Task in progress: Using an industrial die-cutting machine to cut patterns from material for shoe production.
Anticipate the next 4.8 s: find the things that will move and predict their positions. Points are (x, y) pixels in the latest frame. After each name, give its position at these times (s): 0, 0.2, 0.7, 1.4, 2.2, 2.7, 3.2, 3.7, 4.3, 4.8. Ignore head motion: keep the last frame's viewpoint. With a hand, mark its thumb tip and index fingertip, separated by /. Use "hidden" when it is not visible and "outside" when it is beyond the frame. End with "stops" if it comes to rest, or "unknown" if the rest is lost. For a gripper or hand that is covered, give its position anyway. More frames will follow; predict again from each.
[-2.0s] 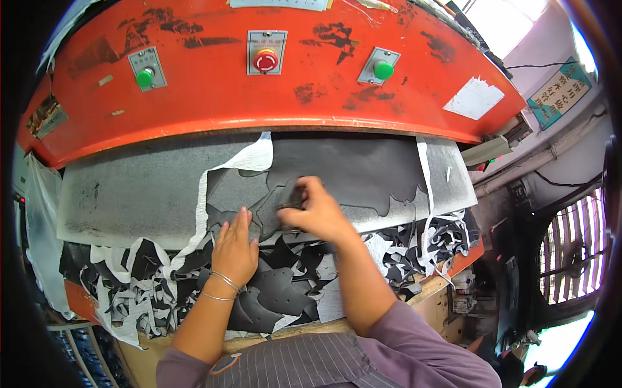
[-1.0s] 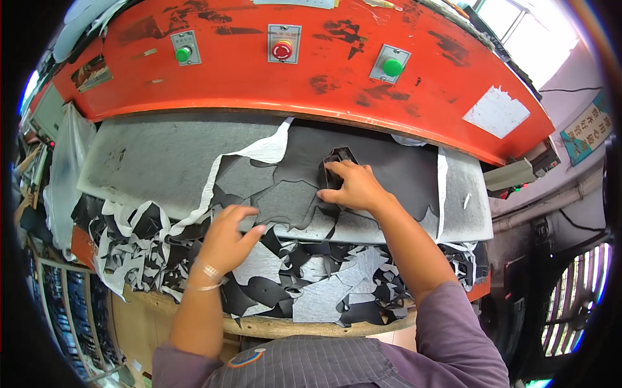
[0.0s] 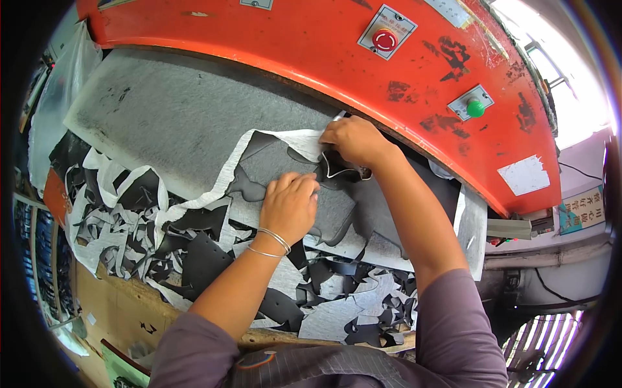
steel cutting die: (345, 160) (345, 169) (348, 163) (350, 166) hidden hidden hidden (356, 149) (377, 289) (357, 307)
sliding press table with grey cutting board and wooden rail: (267, 218) (267, 218) (267, 218) (267, 218) (267, 218) (270, 209) (276, 221) (286, 234) stops
cut leather piece, black with grey backing: hidden hidden hidden hidden hidden hidden hidden hidden (340, 280) (315, 286)
left hand: (313, 199)/(312, 190) (309, 201)/(309, 193) (311, 202)/(313, 195) (313, 205)/(319, 195) (179, 62)/(177, 84) (283, 362)/(278, 352) (297, 368)/(289, 351) (312, 200)/(311, 172) (367, 292)/(353, 252) (334, 304)/(328, 271)
right hand: (339, 144)/(328, 136) (363, 150)/(365, 147) (349, 182)/(370, 165) (340, 193)/(360, 182) (530, 194)/(544, 187) (297, 362)/(305, 343) (304, 358)/(305, 344) (326, 163)/(350, 147) (380, 325)/(381, 269) (344, 348)/(352, 301)

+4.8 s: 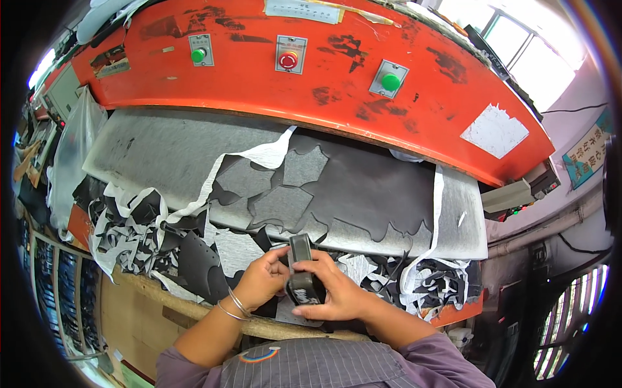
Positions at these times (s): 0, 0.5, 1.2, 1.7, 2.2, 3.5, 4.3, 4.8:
steel cutting die: (303, 272) (338, 192) (334, 189) (328, 185) (348, 186) (338, 190) (336, 176) (332, 175)
cut leather piece, black with grey backing: (291, 272) (241, 262) (249, 256) stops
left hand: (296, 278)/(293, 252) (232, 243)/(220, 231) (303, 192)/(310, 166) (298, 186)/(306, 160) (297, 188)/(302, 160) (300, 187)/(306, 159) (300, 181)/(312, 157) (296, 186)/(303, 157)
right hand: (299, 315)/(295, 263) (316, 212)/(331, 185) (320, 224)/(356, 190) (339, 192)/(347, 162) (357, 187)/(363, 195) (324, 225)/(360, 194) (328, 213)/(363, 182) (323, 216)/(362, 183)

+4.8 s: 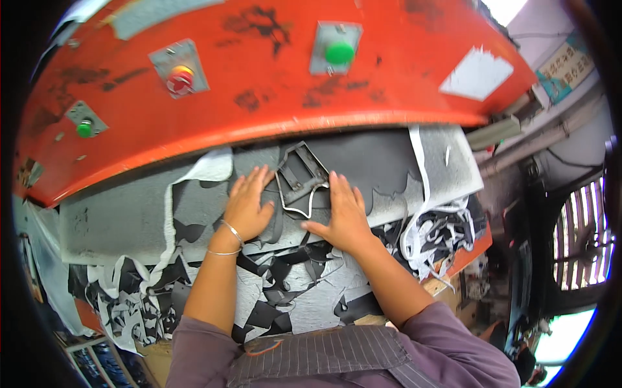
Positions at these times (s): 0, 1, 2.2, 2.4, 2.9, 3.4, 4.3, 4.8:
steel cutting die: (302, 178) hidden (392, 196) (392, 248) (351, 186) (345, 183) (351, 183) (380, 182)
black leather sheet with white edges: (350, 160) (350, 160) (350, 160) (350, 160) (350, 160) (350, 160) (350, 160) (335, 150)
sliding press table with grey cutting board and wooden rail: (277, 242) (265, 248) (291, 243) stops
cut leather piece, black with grey backing: hidden hidden (319, 186) (319, 186) (289, 172) (245, 205) (147, 207) (147, 207)
left hand: (268, 204)/(263, 169) (316, 365)/(312, 357) (291, 229)/(275, 201) (326, 223)/(291, 190) (290, 198)/(285, 201) (257, 224)/(252, 223) (286, 224)/(277, 210) (336, 223)/(331, 221)
right hand: (309, 225)/(339, 174) (325, 357)/(321, 345) (400, 198)/(379, 181) (402, 254)/(379, 231) (360, 217)/(349, 194) (344, 208)/(345, 185) (367, 173)/(369, 166) (402, 168)/(398, 166)

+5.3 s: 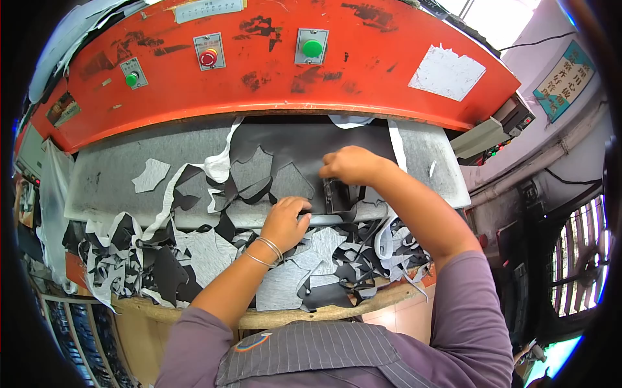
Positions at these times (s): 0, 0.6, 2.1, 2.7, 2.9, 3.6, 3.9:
black leather sheet with white edges: (306, 147) (320, 150) stops
sliding press table with grey cutting board and wooden rail: (267, 223) (267, 223) (267, 223) (267, 223) (267, 223) (239, 195) (209, 209)
left hand: (308, 217)/(308, 208) (313, 213)/(312, 199) (319, 211)/(312, 202) (313, 218)/(306, 208) (182, 159)/(185, 160) (273, 299)/(262, 278) (288, 312)/(277, 298)
right hand: (338, 175)/(329, 175) (334, 221)/(346, 199) (352, 216)/(362, 201) (348, 223)/(363, 200) (336, 202)/(360, 171) (317, 297)/(316, 271) (335, 303)/(332, 289)

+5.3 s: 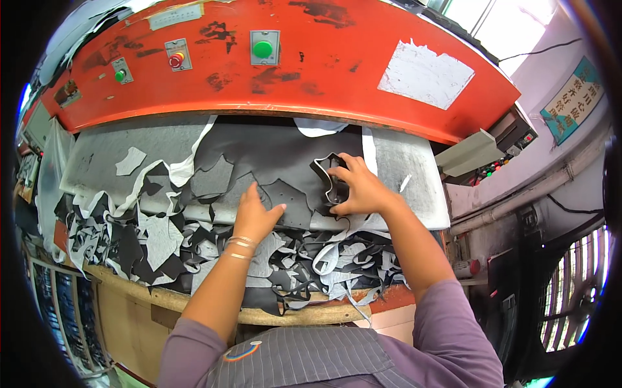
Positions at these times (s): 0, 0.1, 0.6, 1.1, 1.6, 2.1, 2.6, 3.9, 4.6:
sliding press table with grey cutting board and wooden rail: (253, 223) (253, 223) (253, 223) (253, 223) (253, 223) (253, 223) (253, 223) (242, 205) (234, 215)
cut leather piece, black with grey backing: (290, 204) (290, 205) (289, 201) (205, 217) (221, 194) (221, 194) hidden hidden hidden
left hand: (280, 206)/(257, 189) (282, 209)/(261, 191) (280, 193)/(269, 187) (205, 214)/(193, 195) (293, 183)/(290, 178) (293, 181)/(291, 177) (256, 182)/(252, 161) (246, 320)/(239, 309) (190, 200)/(189, 191)
right hand: (337, 214)/(327, 175) (339, 214)/(324, 180) (346, 211)/(343, 188) (348, 212)/(345, 180) (354, 203)/(351, 179) (355, 200)/(351, 177) (359, 203)/(370, 176) (298, 323)/(298, 305) (319, 190)/(335, 164)

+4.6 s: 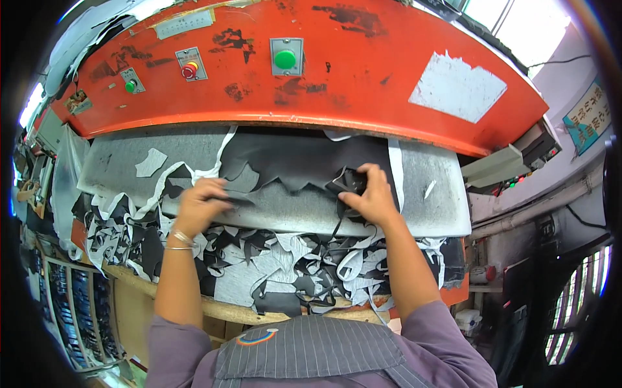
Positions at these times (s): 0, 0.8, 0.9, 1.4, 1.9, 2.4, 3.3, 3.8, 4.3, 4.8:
steel cutting die: (348, 186) (372, 273) (371, 263) (371, 263) (371, 263) (371, 263) hidden hidden hidden hidden
black leather sheet with white edges: (301, 160) (301, 160) (301, 160) (298, 171) (315, 176) (291, 177) stops
cut leather piece, black with grey backing: (185, 246) (185, 246) (185, 246) (185, 246) (185, 246) (158, 253) (153, 248) (177, 235) hidden hidden
cut leather piece, black with grey backing: (151, 163) (151, 163) (151, 163) (151, 163) (151, 163) (151, 163) (149, 168) (188, 234) (218, 277) hidden
cut leather piece, black with grey backing: hidden (369, 196) (361, 201) (371, 198) (127, 259) hidden hidden hidden hidden hidden
stack of cut leather pieces: hidden hidden hidden hidden (180, 268) (173, 267) (158, 259) (170, 249) (136, 207) (168, 257)
left hand: (216, 206)/(215, 197) (357, 212)/(354, 202) (367, 211)/(366, 201) (356, 195)/(350, 187) (133, 266)/(126, 261) (192, 299)/(164, 259) (151, 273)/(151, 259) (162, 251)/(170, 240) (125, 213)/(128, 206) (155, 255)/(165, 237)
right hand: (346, 198)/(362, 172) (369, 286)/(374, 266) (393, 256)/(395, 242) (372, 199)/(373, 176) (385, 188)/(391, 170) (209, 293)/(182, 261) (155, 174)/(159, 152) (203, 243)/(210, 231) (238, 273)/(228, 252) (203, 265)/(203, 247)

